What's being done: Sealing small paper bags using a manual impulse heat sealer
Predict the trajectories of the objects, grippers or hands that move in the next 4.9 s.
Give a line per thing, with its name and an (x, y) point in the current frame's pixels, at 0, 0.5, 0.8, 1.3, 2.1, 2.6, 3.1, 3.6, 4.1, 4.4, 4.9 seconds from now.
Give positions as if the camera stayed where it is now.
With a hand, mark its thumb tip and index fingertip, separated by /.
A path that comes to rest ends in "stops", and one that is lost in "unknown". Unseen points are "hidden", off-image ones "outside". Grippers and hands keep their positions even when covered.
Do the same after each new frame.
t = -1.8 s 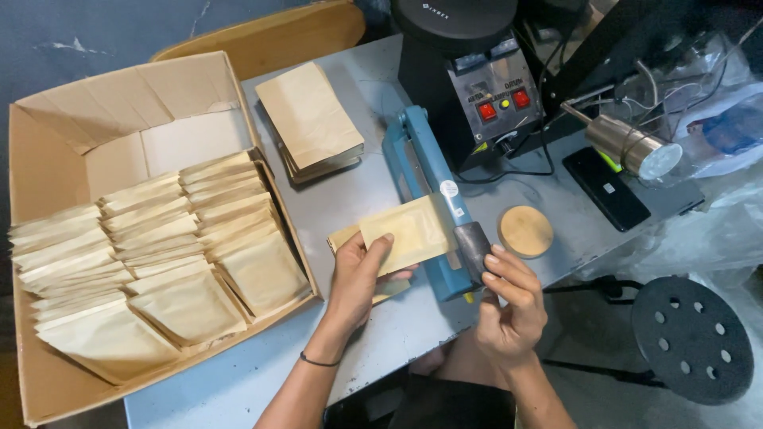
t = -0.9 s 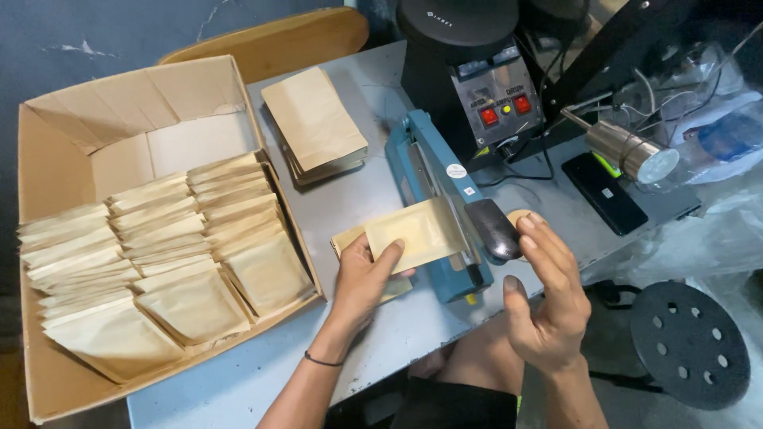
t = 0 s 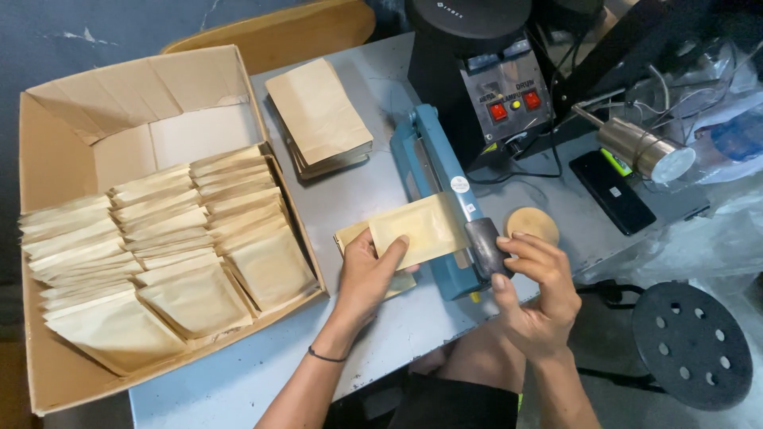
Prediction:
blue heat sealer arm with black handle: (461, 193) (462, 195) (460, 195) (462, 197) (471, 186) (468, 178) stops
small kraft paper bag: (417, 231) (418, 231) (417, 230) (420, 232) (427, 238) (402, 316) (346, 342) (317, 343) (312, 339) (320, 337) (367, 373)
left hand: (405, 240)/(405, 225) (405, 240)/(405, 225) (405, 239)/(407, 225) (385, 222)/(403, 231) (408, 238)/(406, 233) (387, 317)/(389, 294) (351, 347)/(346, 326) (328, 341)/(326, 318) (329, 337)/(329, 317) (328, 339)/(332, 325) (351, 352)/(361, 354)
right hand: (498, 274)/(508, 266) (496, 276)/(497, 262) (495, 275)/(495, 262) (522, 299)/(493, 260) (533, 303)/(522, 246) (447, 311)/(447, 303) (400, 311)/(408, 327) (371, 299)/(369, 292) (356, 277)/(357, 281) (367, 282)/(368, 286) (407, 354)/(408, 323)

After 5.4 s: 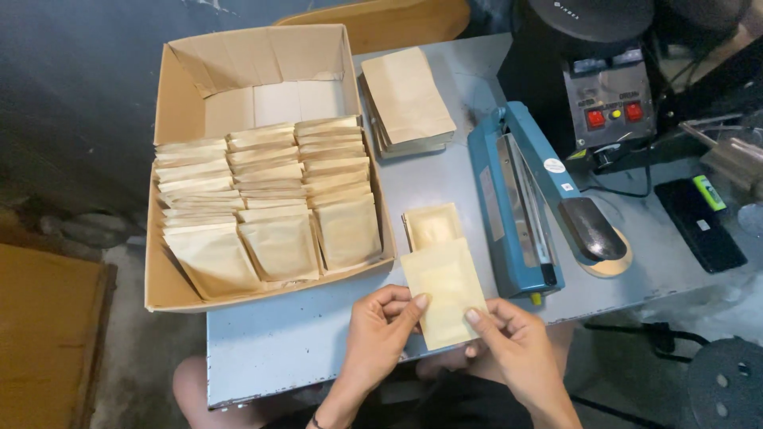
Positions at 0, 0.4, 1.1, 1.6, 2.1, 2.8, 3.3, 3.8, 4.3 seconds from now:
small kraft paper bag: (445, 293) (448, 252) (427, 236) (427, 235) (431, 224) stops
small kraft paper bag: (349, 232) (349, 232) (349, 232) (349, 232) (349, 232) (351, 219) (376, 217) (426, 283) (454, 247)
left hand: (426, 299)/(424, 308) (418, 285)/(404, 260) (425, 288)/(408, 252) (429, 278)/(414, 245) (425, 317)/(430, 279) (332, 252)/(321, 246) (344, 249)/(337, 241) (423, 249)/(419, 234) (448, 267)/(444, 251)
right hand: (469, 314)/(463, 321) (464, 277)/(480, 260) (448, 258)/(461, 230) (438, 252)/(449, 227) (428, 259)/(428, 249) (349, 227)/(351, 205) (386, 206)/(400, 205) (428, 282)/(418, 268) (452, 262)/(471, 232)

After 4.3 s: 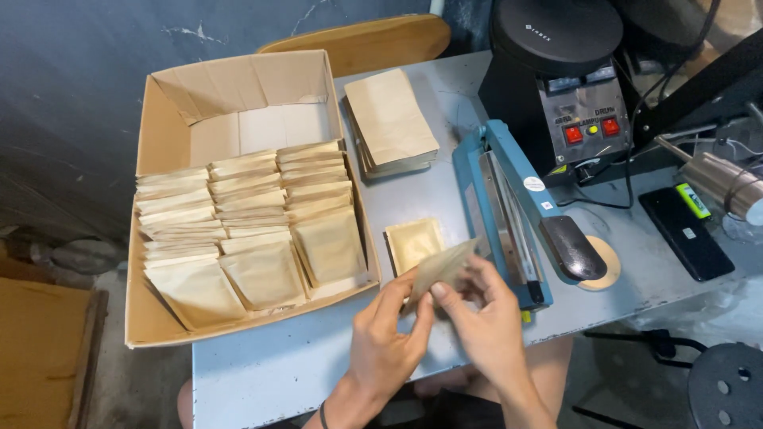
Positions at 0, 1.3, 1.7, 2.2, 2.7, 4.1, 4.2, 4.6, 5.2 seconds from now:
blue heat sealer arm with black handle: (538, 192) (538, 192) (538, 192) (536, 192) (539, 191) (535, 209) stops
small kraft paper bag: (439, 271) (447, 282) (461, 265) (474, 236) (478, 237) (476, 236) stops
left hand: (428, 296)/(423, 280) (429, 292)/(433, 277) (439, 273)/(442, 258) (461, 239)/(465, 233) (468, 240)/(466, 238) (470, 235)/(466, 236) (470, 236)/(467, 239) (469, 237)/(465, 238) (450, 233)/(456, 238)
right hand: (435, 288)/(454, 256) (498, 290)/(500, 312) (573, 298)/(564, 321) (562, 280)/(547, 268) (623, 251)/(583, 227) (532, 295)/(549, 268) (534, 293)/(549, 267) (529, 295)/(549, 267) (520, 293)/(549, 270)

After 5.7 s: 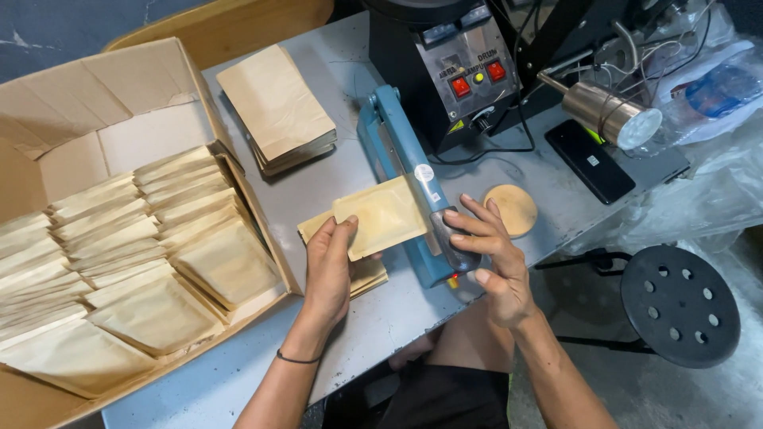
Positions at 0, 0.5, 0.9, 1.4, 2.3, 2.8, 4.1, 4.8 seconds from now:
blue heat sealer arm with black handle: (427, 182) (425, 181) (426, 165) (424, 177) (428, 182) (427, 181) (423, 163) (423, 163)
small kraft paper bag: (381, 217) (379, 217) (384, 216) (383, 216) (383, 217) (382, 219) (322, 313) (316, 338)
left hand: (352, 220)/(364, 222) (365, 222)/(367, 219) (369, 223)/(368, 220) (367, 223)/(369, 220) (355, 217)/(367, 222) (370, 225)/(370, 220) (309, 341)/(305, 316) (291, 344)/(302, 342)
right hand: (478, 269)/(450, 237) (476, 273)/(449, 237) (476, 246)/(463, 218) (459, 259)/(455, 247) (447, 278)/(455, 249) (450, 274)/(455, 246) (371, 300)/(365, 295) (342, 284)/(345, 292)

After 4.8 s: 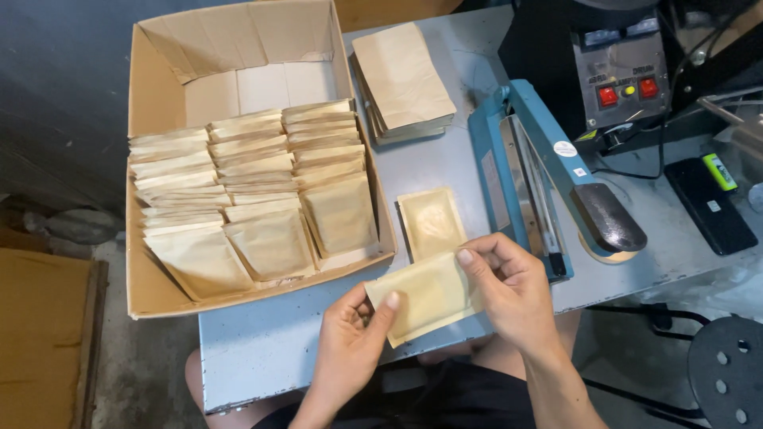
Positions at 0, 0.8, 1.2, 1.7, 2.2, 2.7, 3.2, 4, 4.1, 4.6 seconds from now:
small kraft paper bag: (424, 297) (453, 348) (476, 277) (432, 225) (432, 226) (432, 225) (434, 202) stops
left hand: (397, 297)/(403, 298) (436, 310)/(439, 314) (391, 289)/(404, 288) (452, 286)/(432, 246) (440, 258)/(407, 229) (452, 277)/(411, 226) (316, 269)/(315, 254) (327, 255)/(315, 257) (329, 253)/(315, 249) (330, 258)/(300, 220)
right hand: (463, 252)/(459, 262) (469, 346)/(465, 325) (502, 289)/(525, 296) (449, 241)/(447, 234) (441, 246)/(463, 208) (438, 247)/(453, 219) (418, 229)/(414, 234) (332, 223)/(317, 188) (341, 222)/(325, 188) (335, 228)/(336, 210)

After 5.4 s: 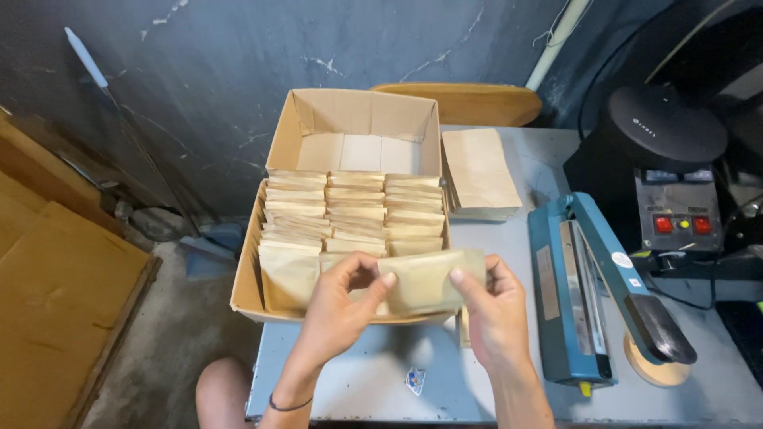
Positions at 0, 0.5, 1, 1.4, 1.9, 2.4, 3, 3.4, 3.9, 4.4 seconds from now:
blue heat sealer arm with black handle: (626, 269) (626, 269) (626, 269) (626, 269) (626, 269) (626, 269) (624, 269) (624, 269) (622, 268) (650, 266)
small kraft paper bag: (430, 281) (457, 340) (484, 342) (513, 336) (525, 322) (542, 299) (550, 301) stops
left hand: (393, 276)/(380, 283) (450, 294)/(450, 299) (494, 300)/(489, 307) (518, 306)/(526, 305) (524, 330)/(523, 317) (539, 298)/(535, 301) (549, 297)/(550, 298) (546, 297)/(549, 296) (543, 293)/(538, 298) (543, 294)/(526, 300)
right hand: (457, 274)/(470, 273) (451, 302)/(453, 312) (525, 312)/(524, 330) (572, 316)/(568, 333) (596, 328)/(586, 333) (662, 367)/(658, 368) (652, 362)/(638, 345) (662, 356)/(643, 336) (651, 355)/(634, 339) (691, 374)/(677, 338)

